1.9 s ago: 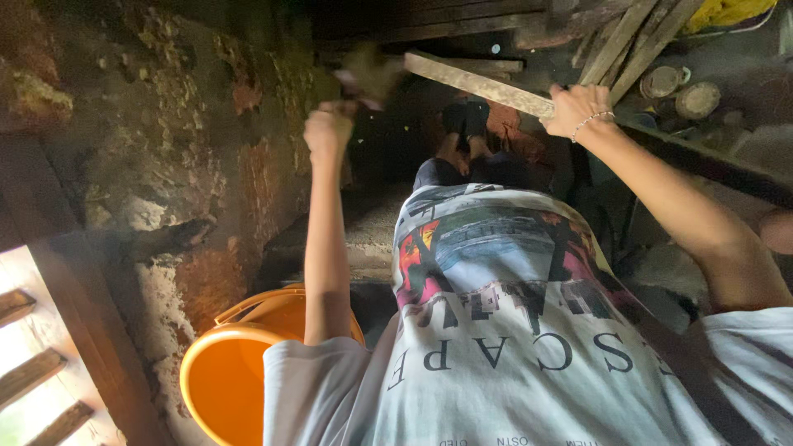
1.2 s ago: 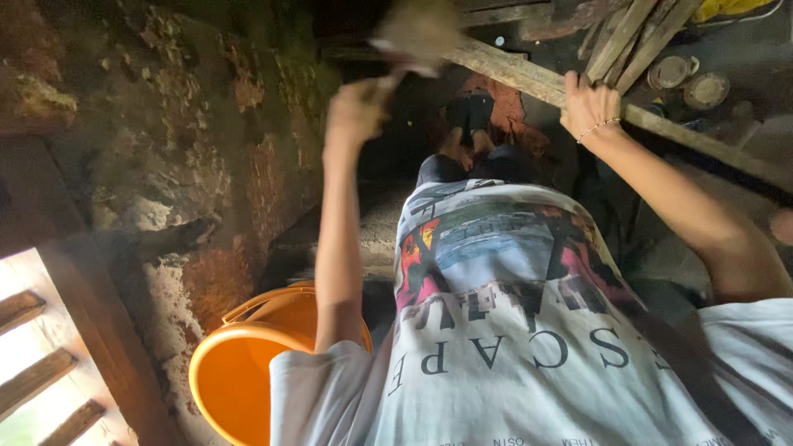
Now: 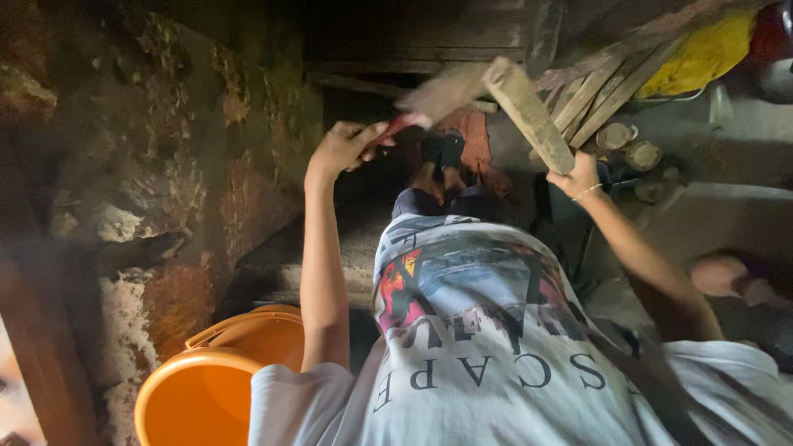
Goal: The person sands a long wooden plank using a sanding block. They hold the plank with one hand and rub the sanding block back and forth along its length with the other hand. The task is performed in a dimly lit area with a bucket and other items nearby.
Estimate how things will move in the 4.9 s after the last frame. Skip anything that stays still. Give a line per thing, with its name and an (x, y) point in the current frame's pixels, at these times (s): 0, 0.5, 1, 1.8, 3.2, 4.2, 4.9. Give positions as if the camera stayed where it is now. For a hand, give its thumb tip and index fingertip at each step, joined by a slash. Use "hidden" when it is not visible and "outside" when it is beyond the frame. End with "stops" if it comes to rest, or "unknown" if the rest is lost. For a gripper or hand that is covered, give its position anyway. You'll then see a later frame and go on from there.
wide paintbrush with red handle: (428, 104) (419, 92) (398, 76) (428, 56) (500, 152) (559, 107) (530, 114)
pale wooden plank: (549, 142) (541, 131) (532, 139) (544, 130) (656, 146) (632, 74) (608, 57)
left hand: (374, 124)/(371, 137) (375, 118)/(359, 120) (354, 105)/(342, 111) (374, 97)/(356, 95) (470, 161)/(462, 163) (531, 133)/(516, 129) (495, 136)/(487, 131)
right hand: (548, 173)/(554, 156) (543, 166)/(549, 153) (547, 166)/(552, 148) (538, 153)/(544, 139) (586, 132)/(601, 123) (583, 115)/(607, 102) (559, 126)/(574, 128)

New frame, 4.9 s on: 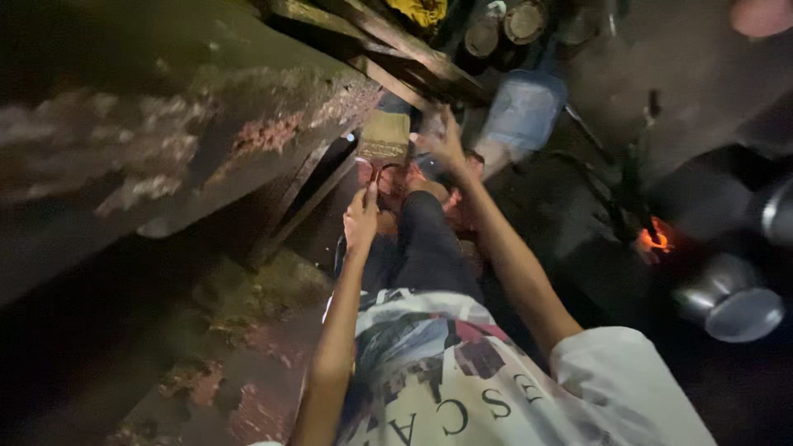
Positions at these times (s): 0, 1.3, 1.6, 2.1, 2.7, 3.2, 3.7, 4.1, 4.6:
wide paintbrush with red handle: (383, 149) (251, 300) (255, 279) (248, 280) (246, 303) (245, 332) (207, 316) (242, 266) (246, 253)
long weathered wooden plank: hidden hidden hidden (240, 110) (275, 195) (249, 224) (221, 250) (258, 223) (248, 227)
left hand: (370, 193)/(365, 190) (280, 294)/(286, 289) (277, 278)/(286, 272) (269, 286)/(278, 278) (276, 314)/(285, 311) (276, 348)/(284, 342) (251, 343)/(236, 336) (268, 296)/(262, 290) (264, 308)/(254, 292)
right hand: (419, 129)/(438, 111) (276, 164)/(260, 148) (251, 69)/(251, 61) (276, 110)/(269, 92) (329, 206)/(326, 182) (273, 212)/(290, 202) (217, 200)/(247, 203) (242, 173)/(287, 157) (275, 216)/(264, 161)

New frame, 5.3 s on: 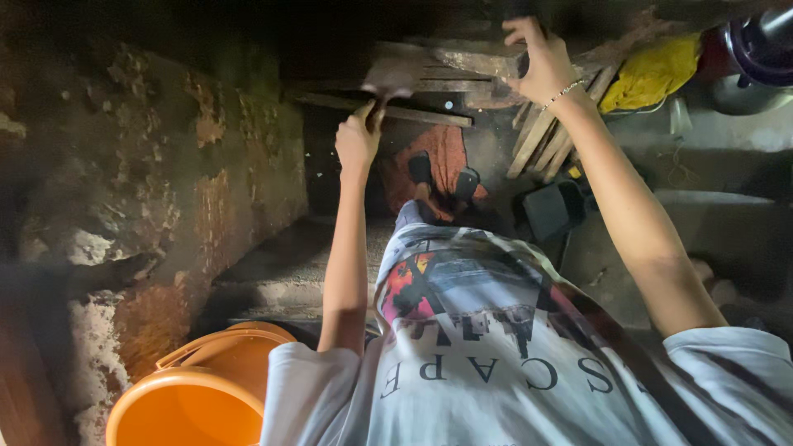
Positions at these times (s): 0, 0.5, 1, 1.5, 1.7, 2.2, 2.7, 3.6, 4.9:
wide paintbrush with red handle: (390, 79) (429, 67) (441, 76) (431, 66) (407, 77) (347, 124) (315, 139) stops
long weathered wooden plank: (483, 62) (510, 37) (530, 76) (552, 121) (561, 141) stops
red cloth: hidden hidden hidden hidden hidden (189, 301) (189, 301) (230, 179) (273, 297)
left hand: (387, 109)/(380, 97) (402, 117)/(397, 100) (417, 123)/(412, 108) (413, 118)/(408, 107) (406, 116)/(401, 112) (343, 178)/(326, 157) (303, 179)/(285, 184) (307, 125)/(260, 115) (284, 291)/(252, 309)
right hand: (501, 78)/(510, 24) (509, 57)/(531, 22) unknown

